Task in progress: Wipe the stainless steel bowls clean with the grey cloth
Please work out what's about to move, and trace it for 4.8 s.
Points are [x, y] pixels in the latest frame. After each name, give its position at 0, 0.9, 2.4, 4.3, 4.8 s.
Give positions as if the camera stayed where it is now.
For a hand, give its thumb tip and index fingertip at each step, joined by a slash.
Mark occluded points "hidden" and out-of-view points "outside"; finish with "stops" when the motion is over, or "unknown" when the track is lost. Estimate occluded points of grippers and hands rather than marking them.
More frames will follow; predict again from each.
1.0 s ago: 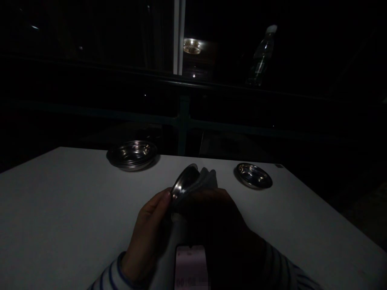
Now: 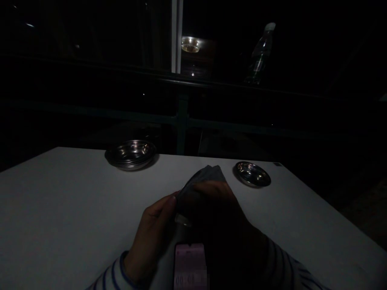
stainless steel bowl: [186, 208] [187, 208] [192, 201] [182, 194] [181, 192]
grey cloth: [203, 180] [202, 179] [209, 182] [202, 179] [198, 186]
left hand: [180, 198]/[189, 193] [181, 198]/[190, 193] [178, 195]/[189, 201] [172, 190]/[182, 189] unknown
right hand: [190, 208]/[187, 196] [188, 211]/[186, 201] [201, 193]/[198, 181] [185, 210]/[185, 196] [180, 218]/[174, 209]

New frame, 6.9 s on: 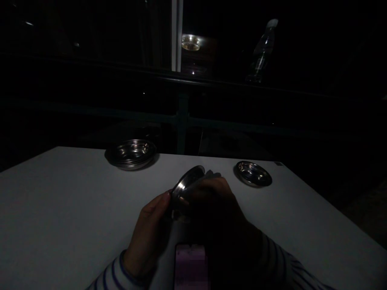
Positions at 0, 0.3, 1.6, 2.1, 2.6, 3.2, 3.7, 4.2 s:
stainless steel bowl: [187, 192] [187, 197] [187, 209] [187, 195] [184, 186] [189, 195] [191, 197] [183, 210]
grey cloth: [206, 180] [210, 176] [204, 178] [205, 178] [203, 180] [217, 186] [213, 180] [208, 178]
left hand: [172, 195]/[181, 195] [176, 197]/[185, 197] [181, 197]/[191, 196] [177, 195]/[185, 188] [174, 192]/[182, 190] [173, 193]/[182, 193] [177, 194]/[187, 202] [181, 198]/[190, 202]
right hand: [192, 202]/[191, 191] [192, 208]/[190, 194] [188, 208]/[187, 197] [189, 210]/[186, 195] [181, 214]/[181, 211] [205, 190]/[199, 181] [200, 194]/[196, 183] [186, 212]/[185, 200]

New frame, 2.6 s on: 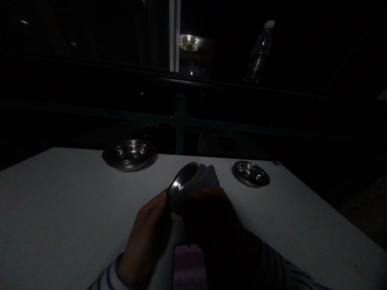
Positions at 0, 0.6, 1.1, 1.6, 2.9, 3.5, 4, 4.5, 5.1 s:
stainless steel bowl: [183, 187] [188, 195] [189, 197] [182, 211] [182, 186] [185, 193] [184, 194] [184, 197] [188, 196]
grey cloth: [202, 180] [215, 186] [211, 180] [207, 178] [201, 181] [210, 183] [211, 184] [208, 179] [212, 180]
left hand: [172, 193]/[181, 190] [171, 194]/[180, 193] [176, 195]/[185, 202] [179, 198]/[188, 202] [171, 192]/[180, 187] [165, 189]/[177, 187] [164, 189]/[176, 190] [165, 193]/[175, 198] [171, 195]/[181, 198]
right hand: [180, 214]/[180, 211] [203, 190]/[197, 181] [199, 195]/[194, 184] [184, 212]/[184, 201] [186, 214]/[180, 200] [195, 199]/[192, 185] [201, 195]/[196, 182] [195, 205]/[191, 190] [200, 193]/[195, 182]

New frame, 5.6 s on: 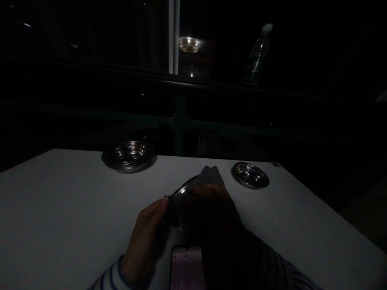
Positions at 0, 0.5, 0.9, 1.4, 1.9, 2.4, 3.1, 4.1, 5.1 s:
stainless steel bowl: [183, 203] [183, 205] [185, 203] [189, 200] [175, 198] [179, 199] [182, 200] [175, 199] [182, 188]
grey cloth: [207, 179] [208, 174] [206, 172] [205, 170] [197, 185] [199, 181] [201, 179] [198, 184] [198, 188]
left hand: [172, 199]/[180, 202] [172, 199]/[182, 205] [172, 198]/[182, 200] [176, 199]/[186, 189] [166, 195]/[173, 202] [162, 193]/[170, 201] [164, 194]/[169, 205] [167, 195]/[173, 209] [171, 194]/[181, 185]
right hand: [187, 208]/[187, 198] [189, 205]/[187, 192] [189, 204]/[185, 191] [192, 203]/[190, 181] [179, 227]/[168, 210] [187, 211]/[181, 198] [189, 205]/[186, 191] [177, 224]/[170, 212] [178, 233]/[170, 220]

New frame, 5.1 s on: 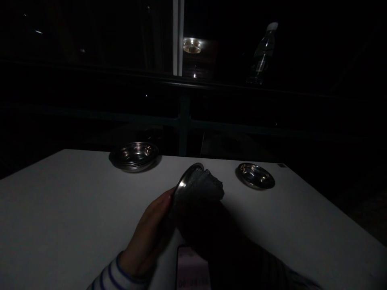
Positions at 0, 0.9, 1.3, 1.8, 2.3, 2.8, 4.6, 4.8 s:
stainless steel bowl: [187, 188] [191, 195] [187, 193] [192, 196] [192, 199] [185, 206] [184, 198] [186, 197]
grey cloth: [202, 188] [219, 187] [207, 182] [213, 185] [211, 178] [207, 181] hidden [215, 184]
left hand: [176, 194]/[186, 186] [167, 192]/[178, 192] [167, 193]/[176, 193] [175, 198]/[177, 207] [177, 198]/[181, 208] [176, 198]/[179, 207] [168, 191]/[179, 191] [164, 188]/[174, 188]
right hand: [182, 233]/[175, 220] [208, 194]/[201, 187] [201, 202]/[195, 194] [202, 198]/[197, 189] [201, 198]/[194, 191] [190, 210]/[186, 199] unknown

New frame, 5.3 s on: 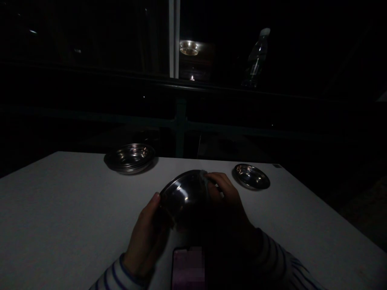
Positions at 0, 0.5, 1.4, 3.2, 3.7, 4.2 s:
grey cloth: [212, 186] [197, 192] [204, 178] [210, 182] [216, 184] [214, 184]
left hand: [163, 192]/[174, 192] [171, 197]/[184, 196] [180, 205]/[189, 193] [166, 196]/[177, 199] [165, 195]/[175, 197] unknown
right hand: [212, 182]/[203, 176] [174, 234]/[168, 223] [189, 210]/[186, 194] [194, 204]/[193, 190] [208, 186]/[200, 178] [206, 187]/[199, 178]

